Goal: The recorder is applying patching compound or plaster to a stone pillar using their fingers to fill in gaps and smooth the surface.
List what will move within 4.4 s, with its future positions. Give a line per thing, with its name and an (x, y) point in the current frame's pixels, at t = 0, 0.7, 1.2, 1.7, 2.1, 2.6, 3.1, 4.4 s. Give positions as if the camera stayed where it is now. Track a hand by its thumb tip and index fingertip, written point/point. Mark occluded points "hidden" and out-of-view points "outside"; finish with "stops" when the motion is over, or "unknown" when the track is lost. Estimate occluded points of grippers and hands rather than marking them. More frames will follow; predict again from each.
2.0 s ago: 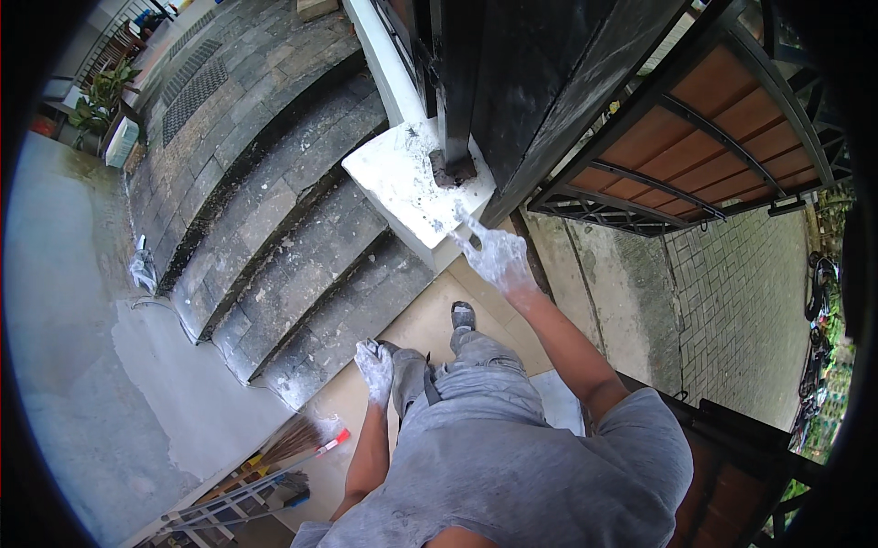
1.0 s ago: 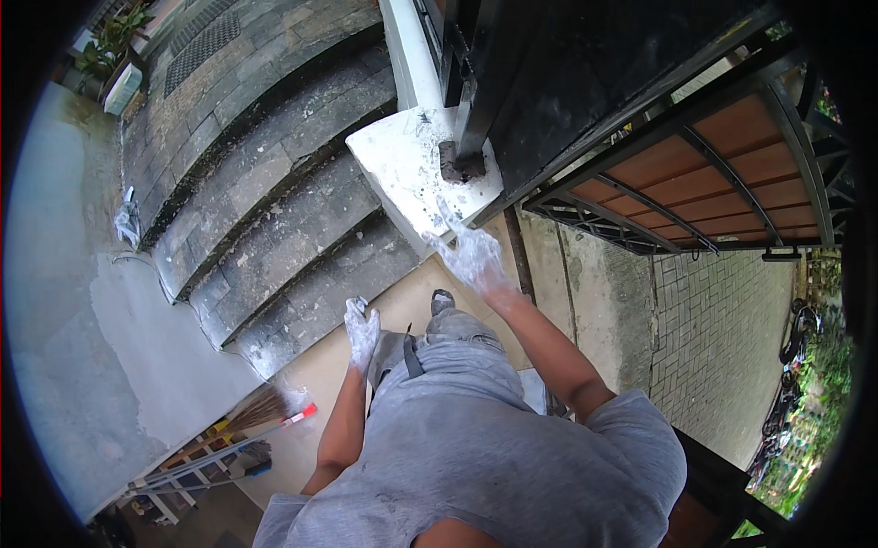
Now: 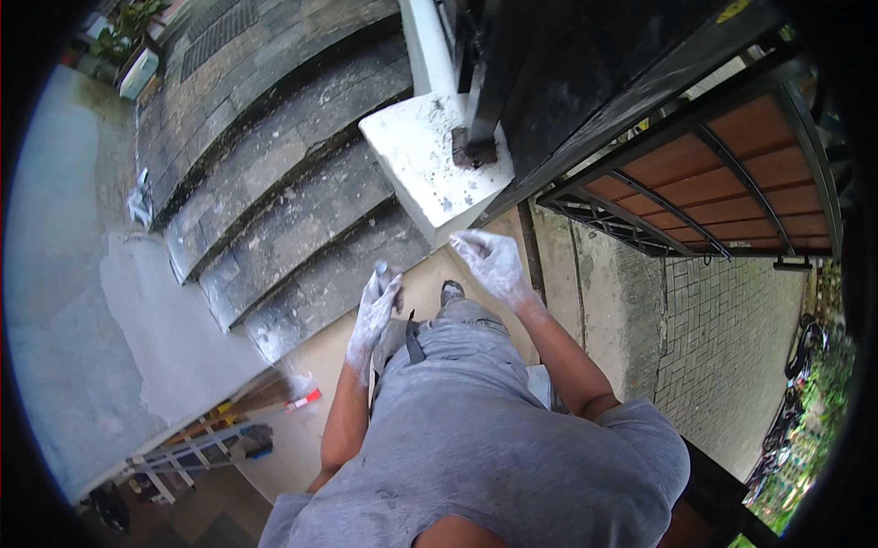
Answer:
small folded piece of gray sandpaper: (381, 274) (427, 258) (440, 273) (466, 264) (496, 200) (484, 193) stops
left hand: (398, 279)/(395, 279) (425, 281)/(418, 254) (426, 271)/(430, 255) (453, 250)/(436, 245) (446, 211)/(401, 190) (458, 213)/(408, 188) stops
right hand: (449, 251)/(453, 241) (432, 270)/(429, 259) (446, 262)/(442, 241) (468, 245)/(461, 239) (482, 199)/(490, 202) (481, 194)/(487, 182) (478, 194)/(478, 185) (476, 191)/(477, 182)

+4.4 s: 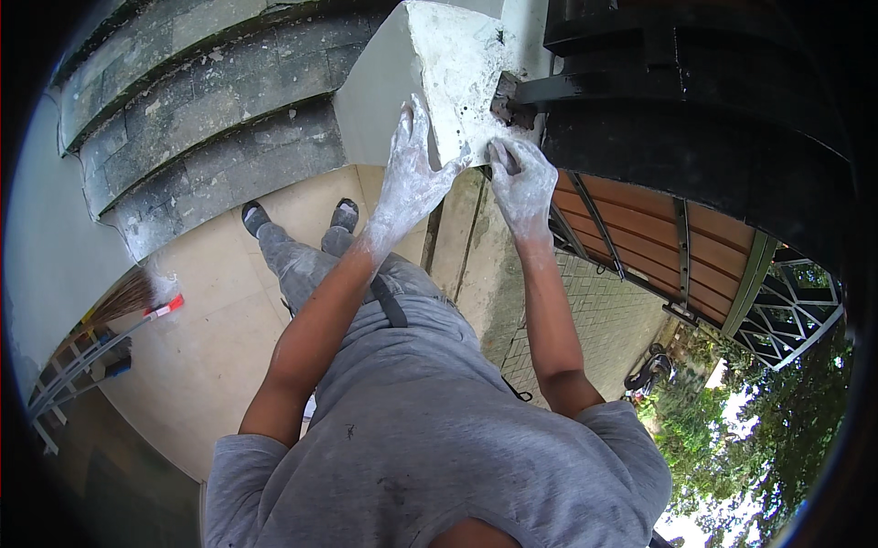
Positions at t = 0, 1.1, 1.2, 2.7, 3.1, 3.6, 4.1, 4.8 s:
small folded piece of gray sandpaper: (499, 155) (502, 161) (502, 158) (472, 138) (473, 125) (487, 107) stops
right hand: (495, 148)/(500, 139) (499, 158)/(502, 147) (498, 153)/(501, 143) (469, 134)/(469, 121) (470, 131)/(469, 116) (476, 107)/(485, 94) stops

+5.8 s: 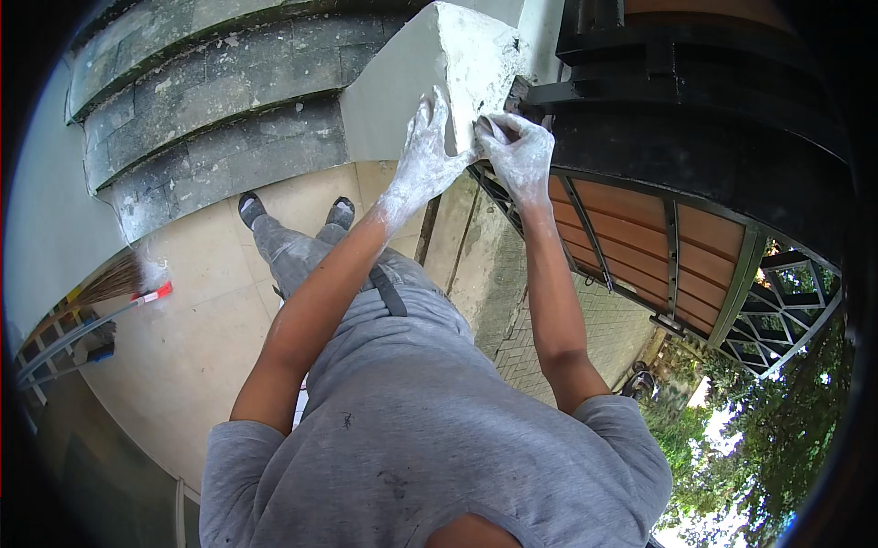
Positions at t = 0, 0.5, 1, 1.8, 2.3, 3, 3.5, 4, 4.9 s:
small folded piece of gray sandpaper: (488, 126) (490, 119) (491, 137) (487, 113) (491, 130) (504, 132) (222, 208) (198, 290) hidden
left hand: (478, 152)/(437, 86) (478, 150)/(433, 87) (481, 155)/(432, 87) (479, 153)/(430, 84) (481, 157)/(430, 86) (469, 165)/(430, 97) (236, 215)/(238, 191) (201, 281)/(195, 286) (207, 298)/(199, 299)
right hand: (482, 127)/(489, 117) (484, 123)/(489, 113) (484, 133)/(490, 122) (483, 119)/(487, 106) (488, 126)/(492, 115) (492, 133)/(497, 124) (214, 198)/(223, 172) (187, 220)/(194, 215) (129, 227)/(126, 215)

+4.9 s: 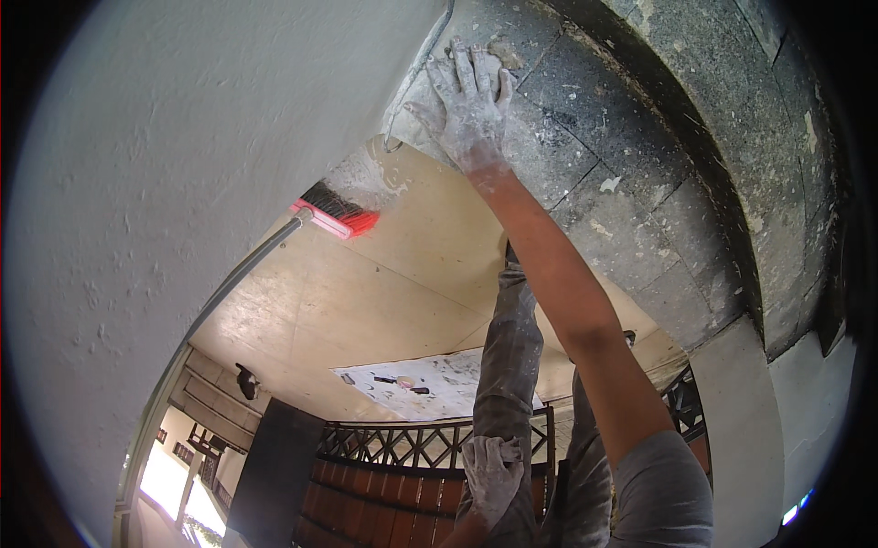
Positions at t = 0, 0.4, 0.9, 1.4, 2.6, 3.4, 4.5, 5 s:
small folded piece of gray sandpaper: hidden hidden hidden (562, 450) (710, 463) (690, 471) (691, 460) (705, 475)
left hand: (514, 450)/(501, 441) (515, 449)/(501, 438) (519, 411)/(510, 395) (582, 428)/(599, 435) (694, 465)/(710, 461) (675, 473)/(683, 472) (675, 467)/(687, 453) (690, 482)/(699, 471)
right hand: (416, 101)/(433, 67) (415, 106)/(415, 90) (615, 274)/(624, 236) outside outside outside stops

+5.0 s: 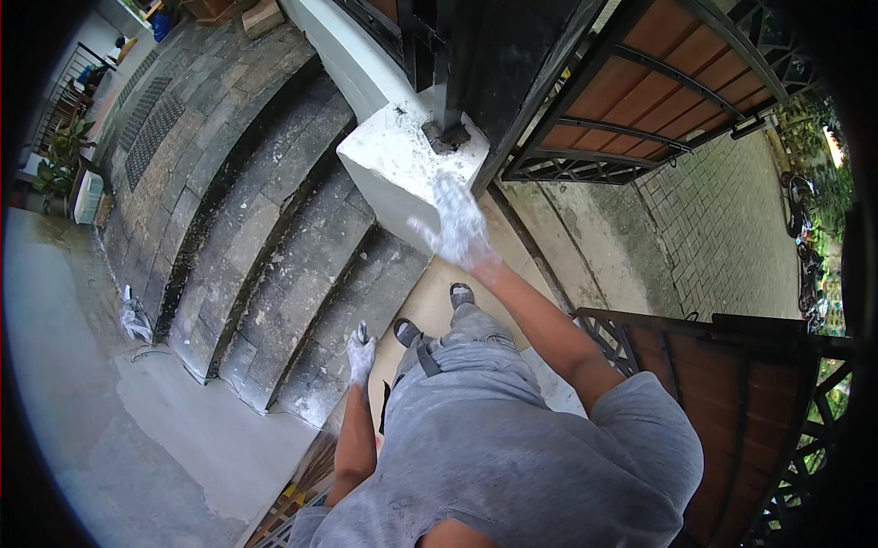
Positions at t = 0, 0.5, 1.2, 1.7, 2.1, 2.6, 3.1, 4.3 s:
small folded piece of gray sandpaper: (362, 333) (378, 303) (377, 300) (390, 309) (397, 327) (392, 324) (380, 329) (346, 333)
left hand: (376, 335)/(367, 334) (391, 307)/(380, 308) (391, 304)/(381, 307) (402, 311)/(396, 317) (412, 323)/(407, 332) (407, 322)/(400, 329) (393, 329)/(386, 333) (358, 331)/(352, 334)
right hand: (425, 217)/(454, 175) (448, 224)/(467, 181) (418, 225)/(419, 176) (400, 214)/(401, 164) (431, 234)/(420, 189) (435, 188)/(440, 157) (436, 183)/(438, 159) (370, 138)/(412, 101)

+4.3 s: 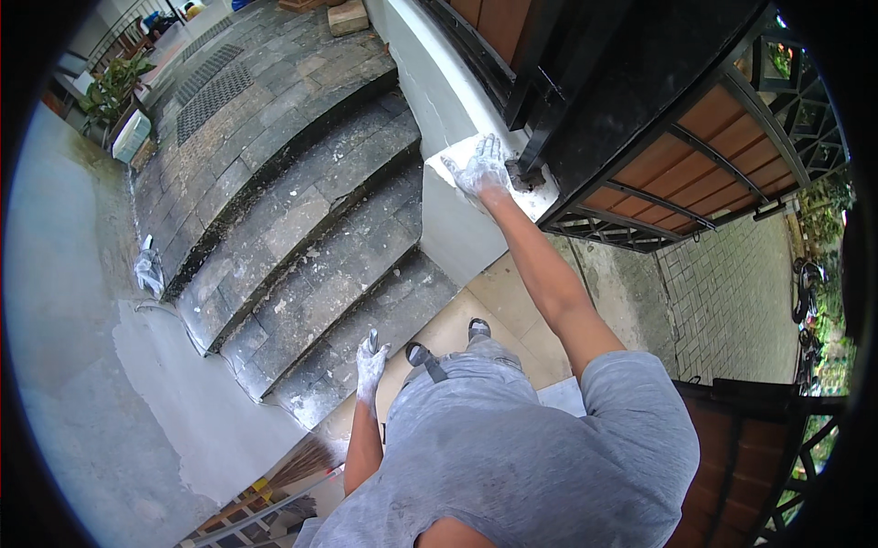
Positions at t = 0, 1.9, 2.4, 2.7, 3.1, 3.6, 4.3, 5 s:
small folded piece of gray sandpaper: (373, 341) (443, 295) (434, 281) (438, 277) (435, 281) (410, 285) stops
left hand: (386, 341)/(379, 343) (456, 308)/(451, 311) (452, 288)/(449, 294) (458, 279)/(458, 285) (453, 285)/(450, 290) (426, 288)/(428, 293) (425, 286)/(422, 293) (427, 298)/(422, 302)
right hand: (447, 160)/(490, 136) (518, 262)/(518, 253) (514, 218)/(528, 198) (524, 210)/(540, 208) (516, 202)/(546, 209) (523, 195)/(545, 197) (524, 194)/(548, 209) (541, 215)/(564, 204)

